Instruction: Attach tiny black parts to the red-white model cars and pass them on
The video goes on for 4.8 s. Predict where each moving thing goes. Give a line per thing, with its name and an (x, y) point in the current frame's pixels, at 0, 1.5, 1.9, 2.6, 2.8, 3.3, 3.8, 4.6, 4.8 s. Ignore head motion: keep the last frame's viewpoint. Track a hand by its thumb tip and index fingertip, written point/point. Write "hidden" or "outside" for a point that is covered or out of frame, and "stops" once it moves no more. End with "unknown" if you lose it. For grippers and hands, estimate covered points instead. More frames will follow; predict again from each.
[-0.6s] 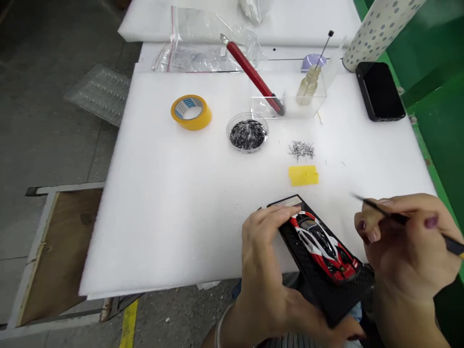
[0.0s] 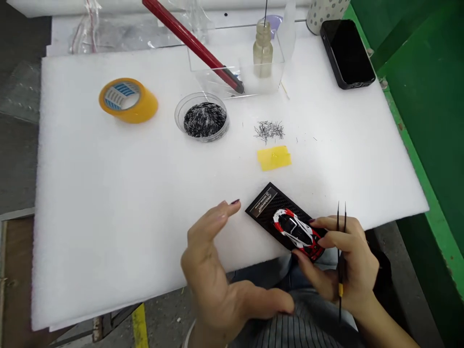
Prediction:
red-white model car on black base: (291, 227) outside outside hidden hidden hidden hidden hidden hidden
red-white model car on black base: hidden (407, 185) (267, 226) stops
black tweezers with yellow band: (341, 263) outside (370, 167) (389, 174) (349, 207) (359, 204) hidden (328, 225) (397, 148)
thin glue needle with black knob: (266, 12) (266, 12) (266, 12) (304, 196) (296, 199) (302, 204) outside outside outside
right hand: (299, 245)/(317, 246) (443, 222)/outside (309, 133)/(300, 143) (323, 115)/(350, 157) (293, 173)/(321, 198) (306, 168)/(331, 190) unknown

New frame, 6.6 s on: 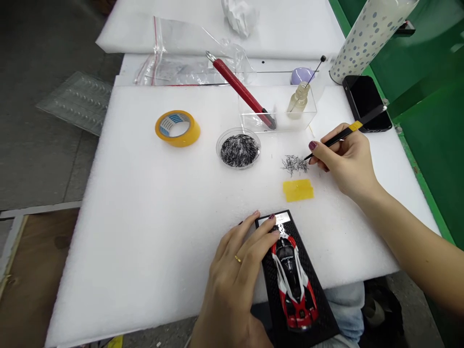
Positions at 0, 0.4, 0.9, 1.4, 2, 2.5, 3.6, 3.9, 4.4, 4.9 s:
red-white model car on black base: (293, 278) (290, 269) (295, 277) (294, 273) (291, 265) (291, 265) (298, 279) stops
black tweezers with yellow band: (347, 131) (375, 186) (364, 218) (378, 204) (367, 197) (369, 197) (372, 257) (367, 255) stops
tiny black part: hidden (310, 194) (297, 230) (308, 205) (303, 191) (304, 190) (293, 254) stops
left hand: outside/(278, 238) (309, 326)/(283, 243) outside/(293, 226) outside/(279, 229) (299, 306)/(287, 234) (292, 301)/(286, 233) (282, 283)/(281, 230) (285, 288)/(282, 232) (285, 282)/(282, 229) (284, 282)/(282, 229)
right hand: (300, 143)/(321, 146) (336, 184)/(341, 189) (316, 218)/(329, 222) (328, 198)/(337, 204) (312, 182)/(327, 194) (316, 182)/(331, 192) (331, 246)/(348, 258) (328, 242)/(346, 255) (325, 243)/(343, 257) (325, 246)/(344, 260)

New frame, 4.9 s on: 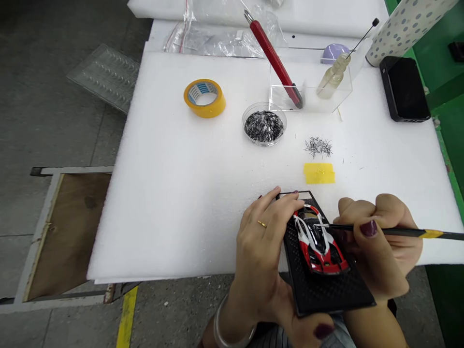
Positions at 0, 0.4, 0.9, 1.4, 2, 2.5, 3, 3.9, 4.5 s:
red-white model car on black base: (320, 248) (321, 249) (322, 249) (322, 249) (321, 246) (321, 244) (335, 241) (338, 241) (343, 244)
black tweezers with yellow band: (400, 231) (402, 232) (404, 233) (404, 232) (456, 245) (391, 299) (417, 301) (413, 297) (401, 285)
left hand: (307, 250)/(305, 205) (306, 254)/(304, 204) (312, 262)/(306, 207) (308, 249)/(306, 205) (326, 285)/(314, 219) (325, 281)/(310, 216) (348, 280)/(320, 215) (361, 279)/(323, 212) (341, 264)/(322, 216)
right hand: (354, 221)/(375, 233) (354, 221)/(374, 232) (355, 221)/(375, 233) (357, 224)/(378, 234) (420, 228)/(427, 234) (330, 288)/(361, 279) (350, 275)/(377, 276) (369, 264)/(369, 279) (337, 264)/(365, 263)

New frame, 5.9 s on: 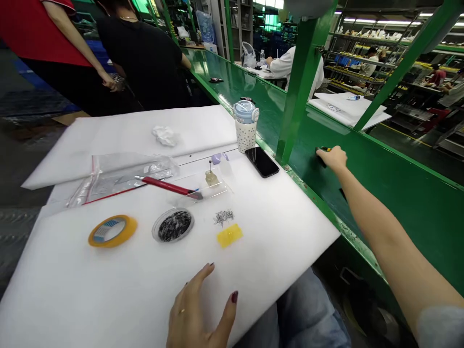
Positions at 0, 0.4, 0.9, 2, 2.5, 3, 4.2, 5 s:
red-white model car on black base: (324, 156) (247, 271) (229, 297) (223, 294) (222, 295) (222, 299) (217, 294) (213, 295)
black tweezers with yellow band: (337, 174) (282, 281) (241, 174) (268, 256) (268, 253) (228, 164) (238, 186) (245, 210)
thin glue needle with black knob: (210, 167) (211, 166) (213, 164) (248, 263) (245, 270) (208, 163) (206, 169) (206, 169)
left hand: (228, 291)/(212, 266) (258, 323)/(204, 276) (246, 332)/(219, 269) (249, 331)/(216, 270) (250, 334)/(217, 270) (247, 322)/(219, 270) (246, 320)/(217, 271) (249, 319)/(213, 270)
right hand: (320, 152)/(327, 153) (272, 281)/(278, 279) (219, 171)/(222, 181) (244, 243)/(260, 257) (247, 236)/(262, 251) (204, 150)/(213, 162) (225, 205)/(230, 202) (223, 224)/(240, 221)

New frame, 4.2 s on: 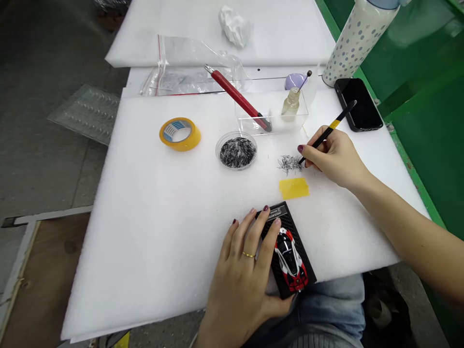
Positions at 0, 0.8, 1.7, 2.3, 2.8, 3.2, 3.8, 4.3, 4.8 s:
black tweezers with yellow band: (328, 130) (359, 170) (359, 200) (360, 197) (355, 196) (363, 196) (361, 243) (352, 240) (348, 241)
tiny black part: hidden (305, 193) (295, 225) (301, 187) (298, 186) (301, 188) (287, 233) stops
left hand: (293, 277)/(278, 221) (312, 291)/(276, 220) (320, 272)/(290, 216) (291, 299)/(281, 220) (287, 288)/(282, 220) (294, 294)/(280, 221) (286, 280)/(274, 212) (277, 249)/(272, 212) (279, 246)/(272, 212)
right hand: (296, 152)/(309, 150) (320, 177)/(331, 182) (307, 216)/(323, 214) (309, 187)/(325, 194) (310, 186)/(322, 195) (310, 190)/(328, 195) (321, 236)/(337, 248) (319, 236)/(336, 247) (313, 234)/(339, 249)

